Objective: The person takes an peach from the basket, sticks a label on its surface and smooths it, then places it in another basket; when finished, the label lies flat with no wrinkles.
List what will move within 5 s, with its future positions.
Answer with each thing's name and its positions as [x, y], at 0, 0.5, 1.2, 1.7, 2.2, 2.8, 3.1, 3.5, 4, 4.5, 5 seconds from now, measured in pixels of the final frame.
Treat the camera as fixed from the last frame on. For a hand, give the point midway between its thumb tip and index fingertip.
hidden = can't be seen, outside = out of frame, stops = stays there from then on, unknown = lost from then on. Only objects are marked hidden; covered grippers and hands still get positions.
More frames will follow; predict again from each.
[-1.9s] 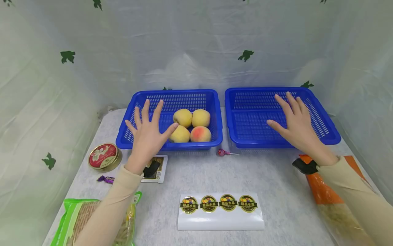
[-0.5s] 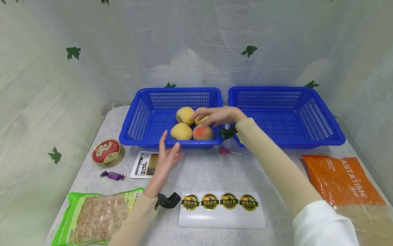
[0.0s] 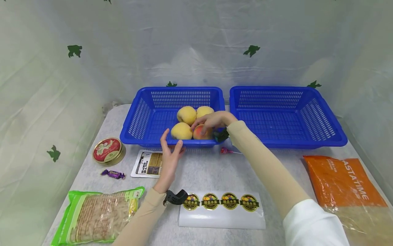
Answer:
yellow peach with red blush: [202, 133] [199, 131] [202, 117] [217, 136] [229, 163] [226, 170] [224, 170] stops
left hand: [169, 135] [169, 136] [169, 136] [169, 135] [169, 135] [169, 135] [169, 136] [169, 135] [192, 157] [231, 217] [230, 216]
right hand: [190, 132] [190, 134] [192, 112] [207, 130] [220, 159] [216, 169] [215, 167] [221, 165] [239, 171] [243, 196] [242, 200]

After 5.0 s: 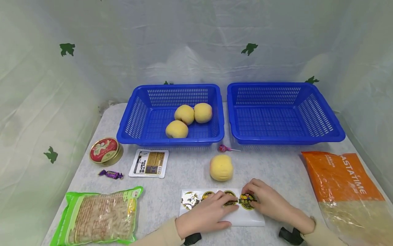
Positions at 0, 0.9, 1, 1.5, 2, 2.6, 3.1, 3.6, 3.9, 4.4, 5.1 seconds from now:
round gold and black label: [247, 201] [247, 201] [247, 201] [247, 201] [248, 202] [247, 201] [247, 201] [247, 199] [239, 184] [224, 169] [224, 167]
left hand: [230, 214] [229, 214] [229, 214] [229, 214] [228, 214] [228, 214] [229, 214] [229, 214] [229, 213] [230, 208] [212, 165]
right hand: [241, 198] [240, 199] [240, 199] [238, 200] [240, 203] [243, 201] [243, 198] [240, 192] [233, 178] [217, 163] [216, 162]

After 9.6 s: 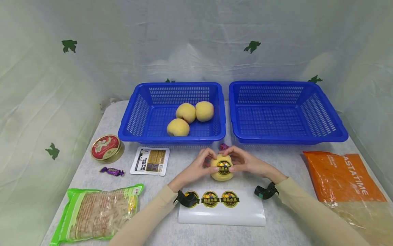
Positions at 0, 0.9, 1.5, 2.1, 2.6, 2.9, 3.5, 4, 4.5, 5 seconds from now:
yellow peach with red blush: [222, 168] [223, 168] [222, 169] [249, 138] [256, 114] [259, 116] [258, 126] stops
round gold and black label: [224, 168] [224, 168] [224, 168] [250, 139] [259, 112] [263, 114] [261, 124] [261, 129] stops
left hand: [212, 163] [213, 160] [221, 167] [244, 138] [254, 113] [258, 114] [257, 124] [257, 117] [202, 99] [163, 134]
right hand: [220, 162] [222, 159] [268, 142] [284, 139] [283, 139] [283, 139] [283, 138] [283, 139] [280, 138] [237, 125]

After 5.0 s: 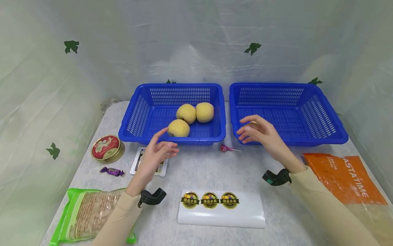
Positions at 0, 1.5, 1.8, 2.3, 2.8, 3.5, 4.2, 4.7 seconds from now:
yellow peach: [179, 128] [177, 129] [179, 126] [194, 115] [218, 126] [234, 164] [229, 168] [230, 168]
left hand: [164, 135] [164, 133] [164, 133] [164, 133] [164, 133] [165, 133] [165, 134] [205, 196]
right hand: [237, 126] [169, 126] [171, 121] [187, 107] [213, 119] [228, 160] [228, 164] [234, 174]

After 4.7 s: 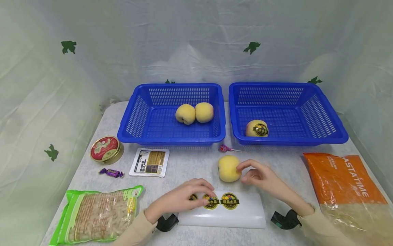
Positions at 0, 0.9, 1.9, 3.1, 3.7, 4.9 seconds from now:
round gold and black label: [230, 202] [229, 201] [234, 183] [233, 168] stops
left hand: [206, 197] [212, 215] [214, 212] [223, 167] [223, 165] [223, 164]
right hand: [234, 175] [227, 199] [232, 180] [228, 163] [228, 160] [230, 163]

